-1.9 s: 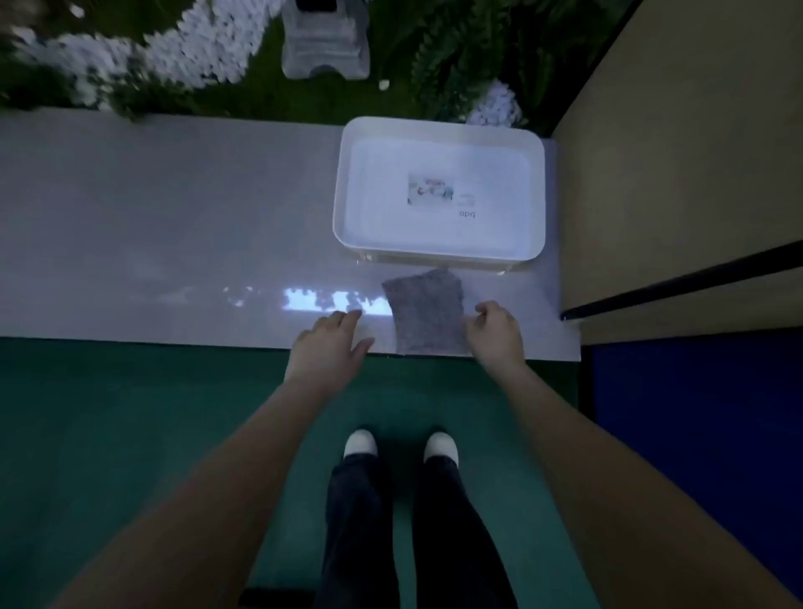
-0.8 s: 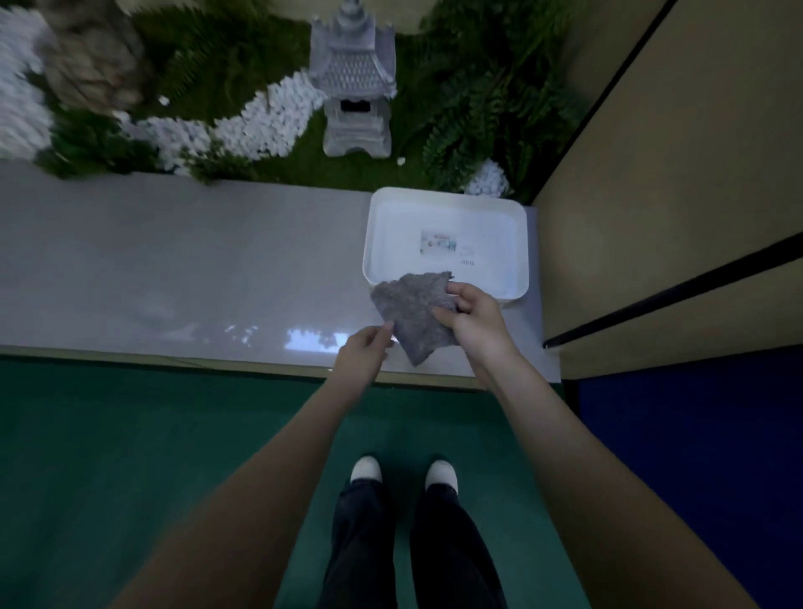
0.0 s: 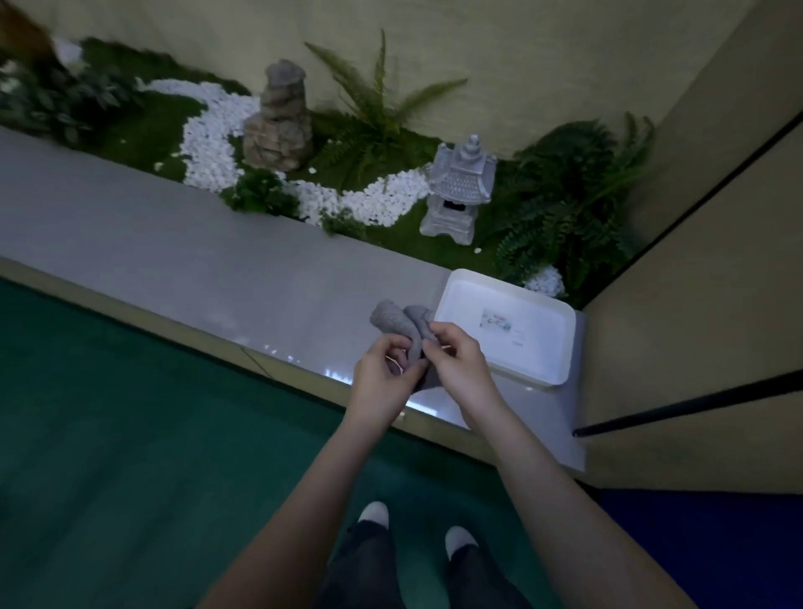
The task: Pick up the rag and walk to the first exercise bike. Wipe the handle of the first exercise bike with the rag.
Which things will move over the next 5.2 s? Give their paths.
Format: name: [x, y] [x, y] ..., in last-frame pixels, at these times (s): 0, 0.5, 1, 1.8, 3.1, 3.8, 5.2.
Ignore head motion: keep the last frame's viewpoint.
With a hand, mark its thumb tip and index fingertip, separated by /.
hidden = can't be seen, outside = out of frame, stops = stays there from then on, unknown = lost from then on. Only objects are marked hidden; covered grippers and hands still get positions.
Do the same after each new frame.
gray rag: [408, 337] [478, 404] outside outside hidden hidden hidden
left hand: [423, 359]/[414, 349] [459, 409]/[466, 421] [356, 607]/outside outside unknown
right hand: [425, 337]/[418, 328] [483, 391]/[477, 391] outside outside unknown

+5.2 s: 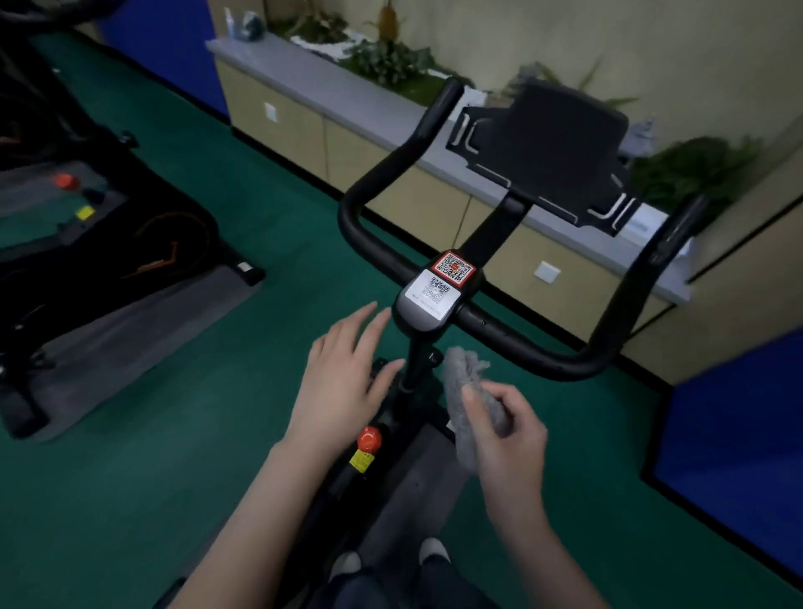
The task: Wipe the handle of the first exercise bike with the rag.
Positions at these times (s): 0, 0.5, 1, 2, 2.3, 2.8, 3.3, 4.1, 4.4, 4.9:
gray rag: [469, 404] [504, 301] [481, 304] [517, 320] [512, 330] [446, 372] [476, 378] [563, 351] [535, 328] [518, 316]
left hand: [399, 360]/[382, 311] [447, 320]/[443, 275] [445, 321]/[442, 277] [448, 322]/[444, 276] [447, 321]/[443, 278] [440, 320]/[442, 277] [435, 320]/[440, 278] [490, 343]/[480, 311] stops
right hand: [464, 390]/[467, 390] [494, 303]/[503, 295] [470, 314]/[476, 310] [511, 314]/[517, 316] [501, 338]/[512, 325] [459, 348]/[462, 349] [494, 359]/[499, 361] [563, 341]/[575, 341] [532, 322]/[538, 320] [514, 304]/[510, 310]

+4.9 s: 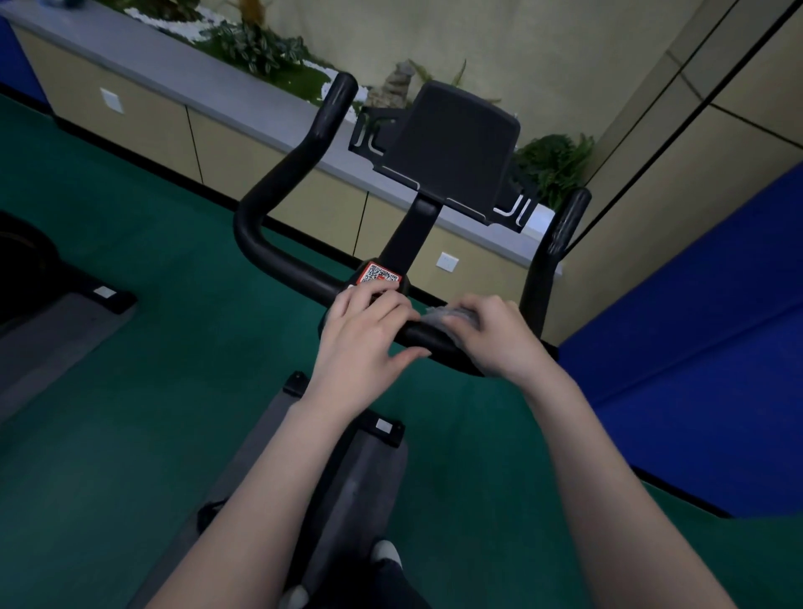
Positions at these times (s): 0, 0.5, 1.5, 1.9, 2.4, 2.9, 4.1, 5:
gray rag: [449, 321] [480, 338] [504, 399] [447, 397] [440, 405] [480, 397] [551, 338] [504, 332]
left hand: [429, 352]/[414, 321] [428, 351]/[415, 322] [426, 351]/[414, 321] [427, 347]/[414, 320] [426, 348]/[413, 320] [470, 358]/[446, 324] [496, 364]/[469, 346] [497, 368]/[476, 348]
right hand: [443, 310]/[440, 317] [477, 330]/[477, 334] [519, 392]/[524, 387] [460, 384]/[454, 377] [449, 382]/[446, 378] [495, 374]/[490, 362] [540, 346]/[539, 332] [493, 337]/[492, 341]

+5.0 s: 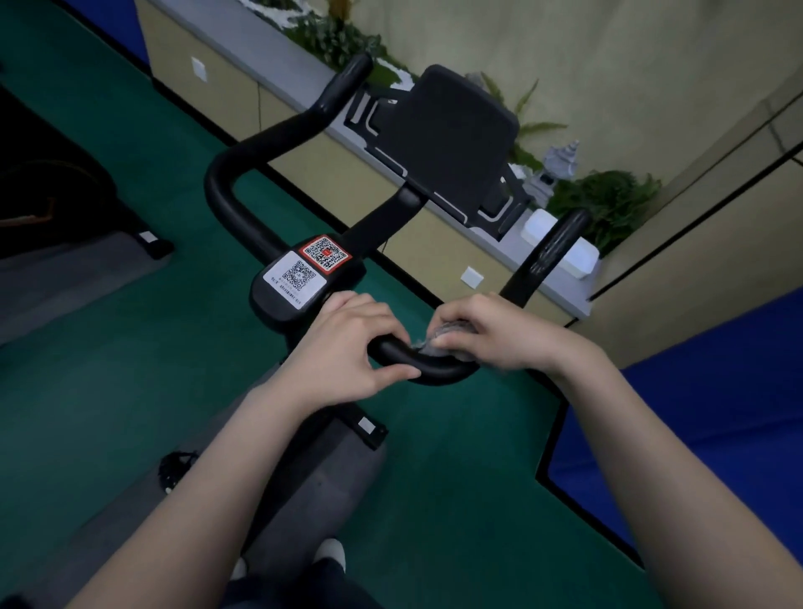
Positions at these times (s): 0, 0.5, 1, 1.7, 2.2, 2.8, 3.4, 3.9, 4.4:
gray rag: [444, 337] [477, 315] [509, 339] [494, 365] [472, 378] [487, 369] [531, 314] [514, 284] [483, 296]
left hand: [422, 371]/[408, 346] [443, 359]/[409, 347] [478, 364]/[458, 341] [468, 371]/[455, 350] [469, 370]/[454, 350] [501, 347]/[467, 316] [503, 348]/[486, 321] [507, 348]/[484, 323] [507, 354]/[479, 329]
right hand: [429, 339]/[430, 344] [483, 321]/[476, 314] [506, 346]/[512, 331] [501, 357]/[508, 342] [481, 359]/[480, 337] [502, 346]/[504, 334] [521, 317]/[524, 302] [511, 300]/[506, 287] [490, 305]/[477, 299]

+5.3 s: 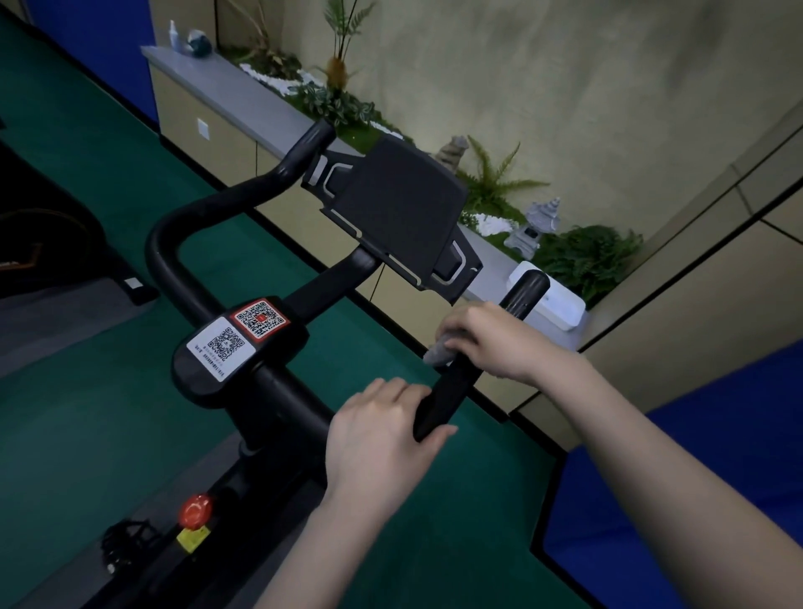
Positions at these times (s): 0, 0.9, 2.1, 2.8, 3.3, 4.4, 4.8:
gray rag: [444, 348] [491, 361] [462, 404] [464, 403] [489, 382] [515, 340] [537, 303]
left hand: [456, 436]/[427, 408] [452, 432]/[426, 402] [458, 422]/[431, 397] [457, 428]/[430, 401] [461, 407]/[438, 368] [480, 375]/[467, 339] [483, 375]/[469, 340]
right hand: [444, 337]/[440, 346] [490, 361]/[493, 346] [473, 383]/[465, 369] [470, 384]/[475, 366] [488, 367]/[500, 354] [503, 337]/[507, 327] [521, 302]/[527, 294]

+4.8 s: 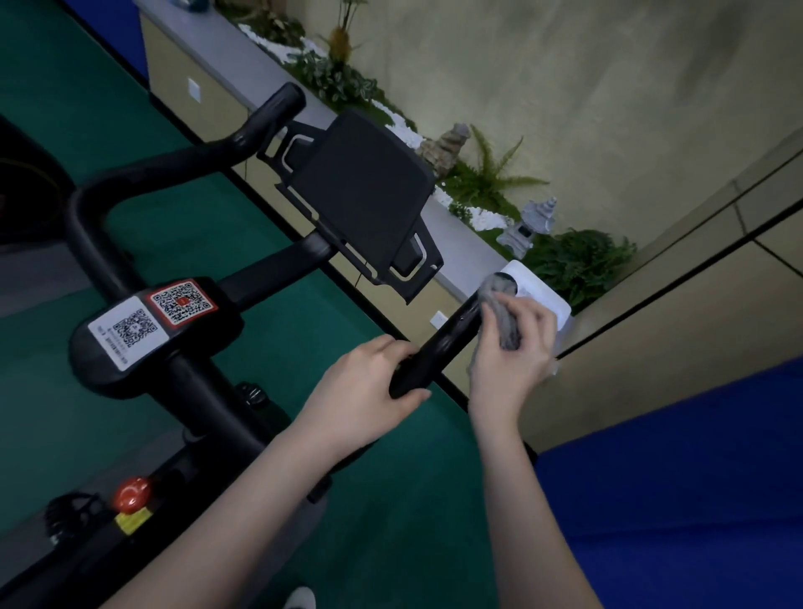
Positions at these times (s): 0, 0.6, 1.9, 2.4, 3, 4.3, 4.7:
gray rag: [501, 310] [487, 305] [427, 325] [479, 286] [517, 316] [467, 379] [494, 430]
left hand: [432, 384]/[424, 343] [433, 385]/[422, 344] [433, 384]/[421, 344] [436, 383]/[425, 342] [458, 360]/[444, 319] [450, 365]/[445, 325] [449, 362]/[443, 324]
right hand: [484, 307]/[490, 299] [474, 301]/[483, 291] [414, 336]/[418, 333] [471, 284]/[471, 283] [524, 282]/[518, 280] [471, 348]/[467, 333] [507, 403]/[507, 391]

